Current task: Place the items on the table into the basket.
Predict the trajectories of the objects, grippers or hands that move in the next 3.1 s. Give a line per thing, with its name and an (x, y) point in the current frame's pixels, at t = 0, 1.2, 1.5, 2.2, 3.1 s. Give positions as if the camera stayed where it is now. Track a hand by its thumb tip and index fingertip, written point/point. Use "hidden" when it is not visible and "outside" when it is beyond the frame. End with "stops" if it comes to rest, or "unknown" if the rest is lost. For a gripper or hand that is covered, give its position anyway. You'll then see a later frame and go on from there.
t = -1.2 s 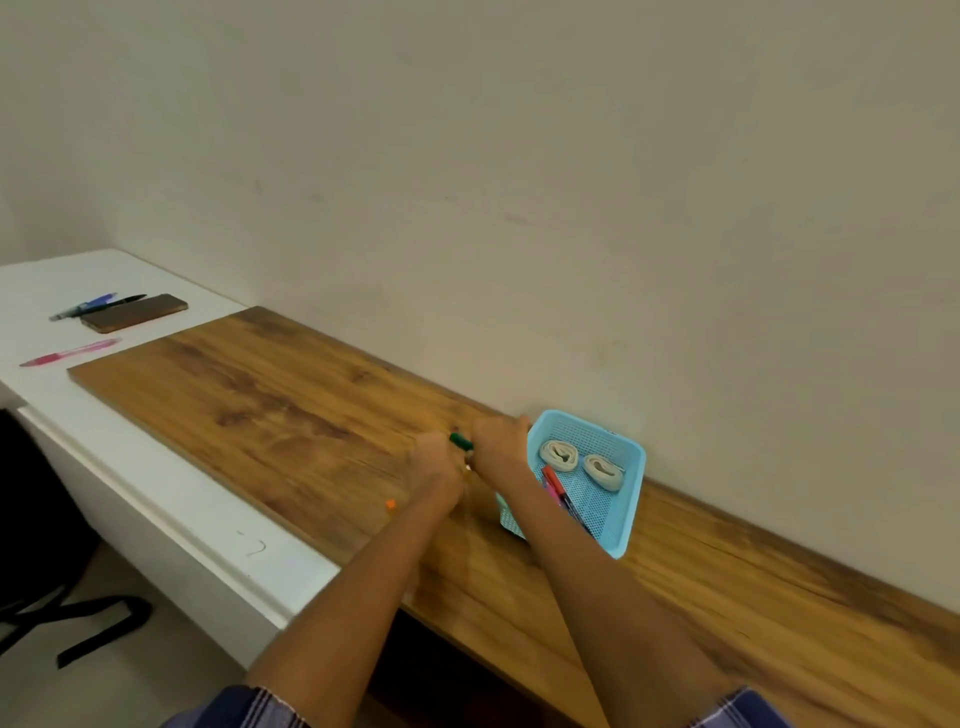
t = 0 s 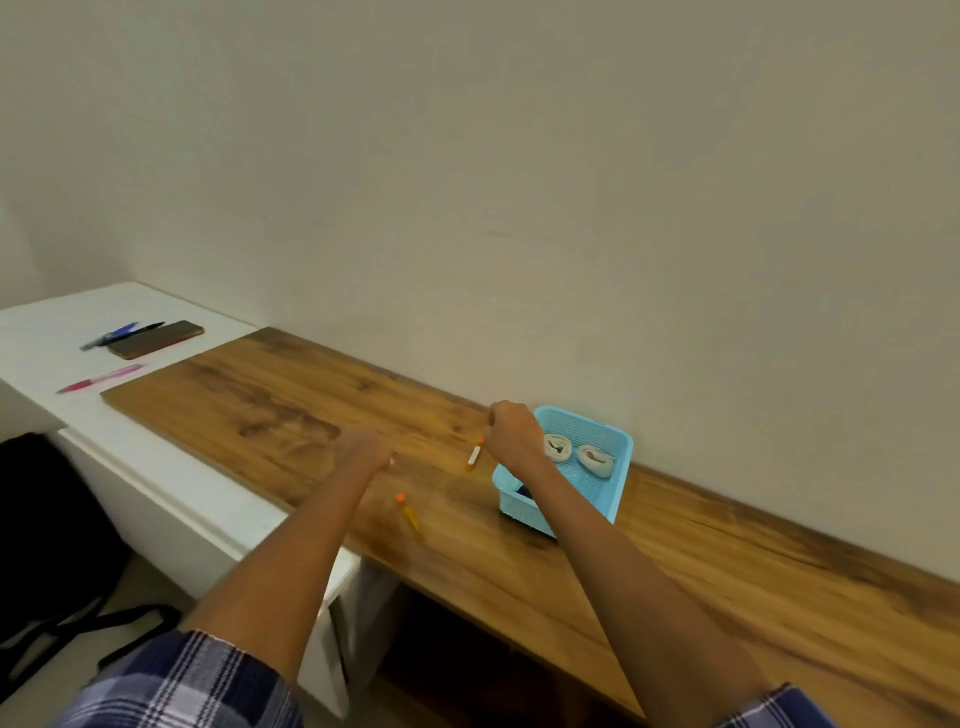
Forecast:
yellow marker with orange cap: (408, 513) (461, 439) (533, 433) (581, 484) (581, 489)
white marker with orange cap: (477, 449) (453, 434) (528, 429) (574, 480) (573, 489)
left hand: (391, 456)/(374, 463) (450, 432)/(449, 434) (526, 427)/(524, 420) (544, 458)/(552, 454) (535, 456)/(548, 456)
right hand: (498, 431)/(492, 436) (456, 440)/(460, 435) (533, 433)/(536, 419) (582, 468)/(580, 457) (583, 460)/(582, 454)

